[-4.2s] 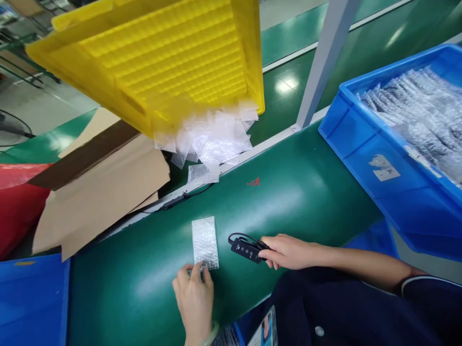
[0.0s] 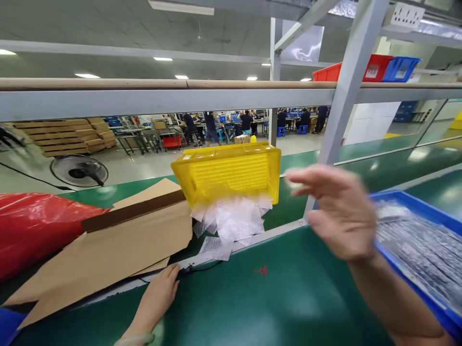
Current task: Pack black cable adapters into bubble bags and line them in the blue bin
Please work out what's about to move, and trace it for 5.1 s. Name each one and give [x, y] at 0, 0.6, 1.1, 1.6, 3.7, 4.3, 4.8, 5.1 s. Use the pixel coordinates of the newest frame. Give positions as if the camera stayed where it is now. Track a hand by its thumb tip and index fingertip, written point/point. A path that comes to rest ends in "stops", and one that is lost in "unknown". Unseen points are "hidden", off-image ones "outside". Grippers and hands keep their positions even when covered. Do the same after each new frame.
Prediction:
black cable adapter: [180, 272] [180, 297] [188, 322] [221, 338] outside [275, 288] [265, 299] [265, 295]
clear bubble bag: [215, 249] [215, 249] [215, 249] [215, 249] [215, 249] [207, 247] [201, 250] [201, 251]
left hand: [176, 279]/[181, 272] [171, 277]/[191, 273] [197, 310]/[197, 302] [229, 333]/[226, 311] [206, 321]/outside [230, 248]/[229, 249] [228, 241]/[225, 244] [223, 245]/[220, 248]
right hand: [302, 212]/[289, 184] outside/[181, 339] [251, 290]/[239, 291] [224, 308]/[212, 306] outside [283, 292]/[281, 311] [271, 310]/[276, 326] [273, 308]/[278, 321]

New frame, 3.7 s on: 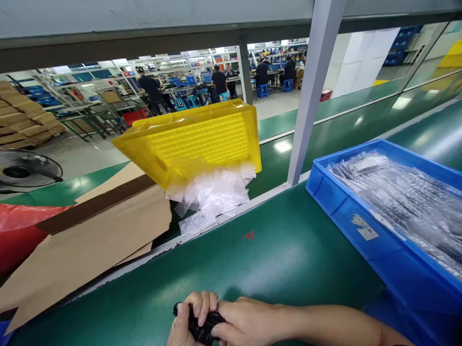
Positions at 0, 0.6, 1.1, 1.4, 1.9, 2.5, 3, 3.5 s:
black cable adapter: [202, 325] [258, 252] [250, 262] [250, 259] [249, 259] [250, 270] [253, 278] [249, 285]
clear bubble bag: [197, 224] [191, 224] [187, 228] [188, 228] [191, 227] [218, 256] [230, 257] [247, 283]
left hand: [182, 301]/[196, 324] [215, 222]/[214, 223] [213, 216]/[211, 219] [208, 220]/[206, 223] [208, 225]/[207, 228] [234, 265]/[231, 268] [242, 282]/[240, 290] [264, 313]/[262, 324]
right hand: [215, 336]/[214, 339] [264, 256]/[265, 268] [256, 270]/[261, 281] [258, 268]/[263, 277] [256, 267]/[261, 277] [262, 280]/[266, 284] [258, 294]/[260, 290] [257, 297]/[261, 291]

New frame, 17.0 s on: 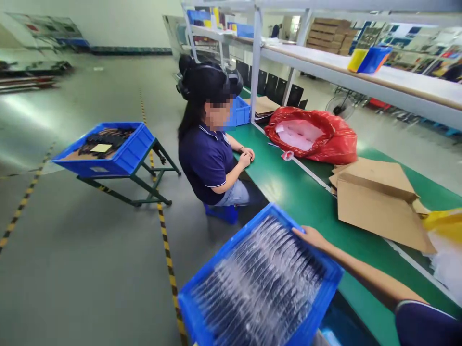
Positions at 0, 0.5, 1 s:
blue bin of bagged adapters: [260, 284] [233, 345] [232, 298]
right hand: [291, 228]/[296, 235] [269, 274]/[274, 281] [266, 257]/[268, 257]

